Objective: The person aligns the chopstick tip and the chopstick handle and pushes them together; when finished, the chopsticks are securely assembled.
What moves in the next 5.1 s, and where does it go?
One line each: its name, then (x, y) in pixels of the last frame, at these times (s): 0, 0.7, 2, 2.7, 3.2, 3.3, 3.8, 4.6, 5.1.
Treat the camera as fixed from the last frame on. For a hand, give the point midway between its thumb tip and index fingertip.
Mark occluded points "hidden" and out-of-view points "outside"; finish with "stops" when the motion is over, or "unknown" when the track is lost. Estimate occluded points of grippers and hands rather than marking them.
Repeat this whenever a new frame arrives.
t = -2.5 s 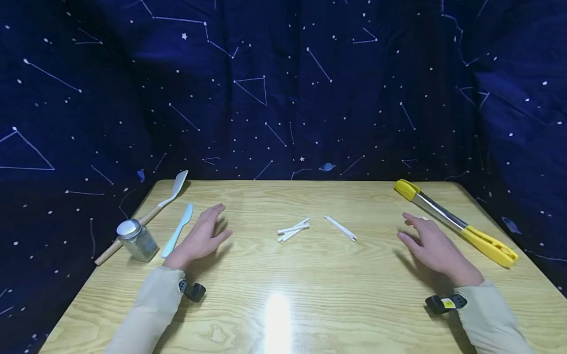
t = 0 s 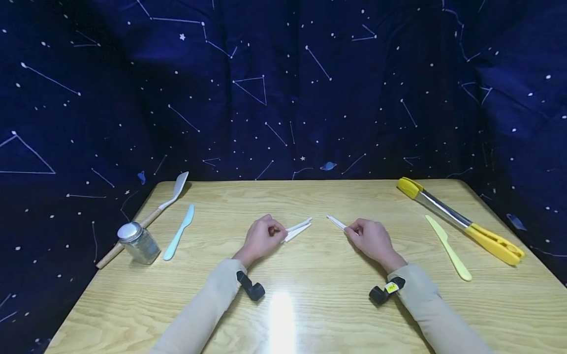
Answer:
white chopstick handle: (297, 227) (292, 220) (298, 223) (300, 226) (299, 227) (298, 227) (299, 231) (318, 235) (316, 268)
white chopstick tip: (343, 226) (357, 213) (342, 229) (337, 231) (337, 231) (337, 231) (336, 235) (349, 219) (332, 228)
left hand: (292, 232) (286, 223) (290, 227) (292, 227) (293, 228) (292, 228) (293, 229) (311, 242) (325, 255)
right hand: (354, 230) (362, 220) (341, 230) (338, 231) (338, 231) (337, 232) (336, 234) (342, 221) (331, 236)

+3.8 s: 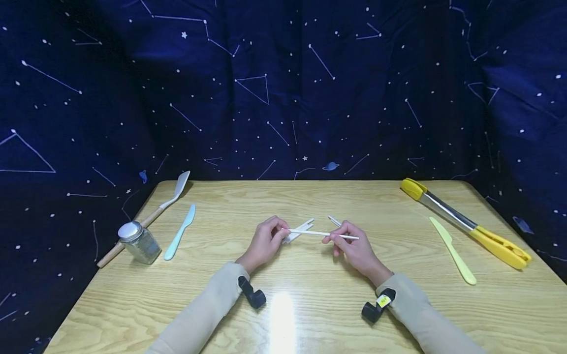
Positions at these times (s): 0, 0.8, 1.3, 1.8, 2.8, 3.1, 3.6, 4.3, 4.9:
white chopstick handle: (301, 232) (320, 236) (318, 269) (320, 274) (312, 270) (305, 267) (271, 253) (243, 242) (237, 242)
white chopstick tip: (338, 236) (351, 220) (333, 229) (326, 232) (313, 227) (302, 224) (268, 215) (241, 210) (239, 214)
left hand: (295, 230) (313, 243) (327, 256) (329, 260) (321, 256) (313, 253) (280, 239) (252, 230) (245, 231)
right hand: (338, 236) (344, 222) (333, 237) (329, 241) (355, 224) (363, 222) (357, 226) (354, 229) (353, 231)

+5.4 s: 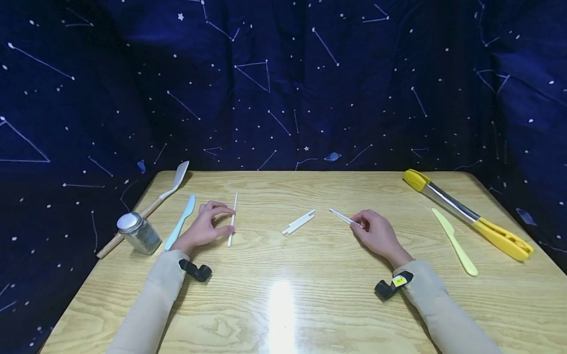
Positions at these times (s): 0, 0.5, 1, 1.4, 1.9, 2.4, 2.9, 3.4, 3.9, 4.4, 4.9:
white chopstick handle: (299, 220) (299, 220) (299, 220) (299, 220) (299, 220) (302, 220) (300, 221) (300, 214) (314, 214) (315, 217) (320, 220)
white chopstick tip: (346, 218) (348, 213) (363, 202) (374, 199) (374, 201) (385, 211) (380, 215) (379, 216) (370, 215) (363, 216) (369, 217)
left hand: (241, 220) (243, 218) (258, 219) (281, 222) (296, 224) (299, 227) (300, 228) (299, 220) (308, 218) (307, 220) (311, 225)
right hand: (357, 223) (360, 219) (372, 208) (375, 208) (378, 209) (377, 214) (373, 217) (372, 217) (366, 214) (358, 215) (363, 216)

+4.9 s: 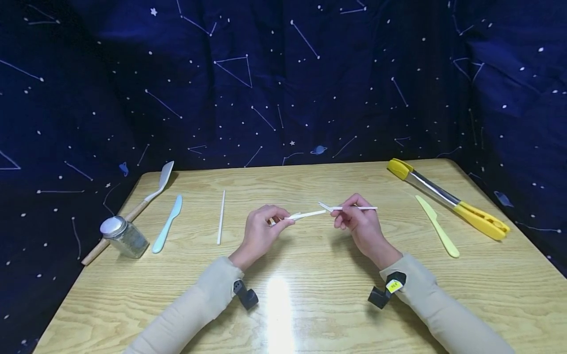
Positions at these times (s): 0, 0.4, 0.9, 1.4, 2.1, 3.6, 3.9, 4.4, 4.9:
white chopstick handle: (307, 214) (308, 217) (308, 220) (309, 222) (309, 222) (318, 251) (321, 260) (317, 260) (298, 251)
white chopstick tip: (353, 208) (352, 211) (351, 213) (352, 214) (349, 212) (329, 209) (324, 214) (320, 214) (299, 207)
left hand: (298, 220) (299, 222) (299, 223) (300, 225) (300, 228) (330, 241) (333, 250) (330, 252) (309, 242)
right hand: (348, 208) (347, 211) (347, 213) (347, 217) (344, 215) (331, 217) (327, 225) (324, 226) (328, 220)

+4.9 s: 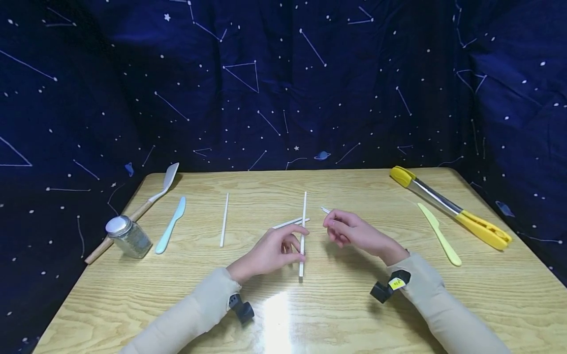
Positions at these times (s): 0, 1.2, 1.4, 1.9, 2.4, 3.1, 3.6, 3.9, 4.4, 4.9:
white chopstick handle: (302, 255) (258, 235) (257, 236) (247, 236) (233, 235) (223, 235) stops
white chopstick tip: (304, 210) (267, 209) (267, 209) (251, 208) (236, 206) (228, 206) stops
left hand: (313, 246) (267, 229) (268, 230) (256, 230) (242, 228) (233, 227) (241, 222) (255, 224) (276, 225) (287, 227)
right hand: (332, 225) (343, 217) (345, 217) (347, 217) stops

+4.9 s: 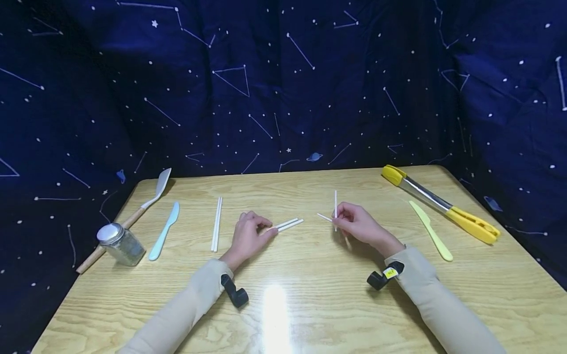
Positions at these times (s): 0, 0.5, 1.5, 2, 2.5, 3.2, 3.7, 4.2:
white chopstick handle: (283, 225) (281, 226) (283, 219) (291, 224) (296, 231) stops
left hand: (280, 228) (278, 231) (277, 224) (283, 229) (287, 234) (289, 239) stops
right hand: (339, 221) (333, 222) (325, 217) (325, 219) (331, 223) stops

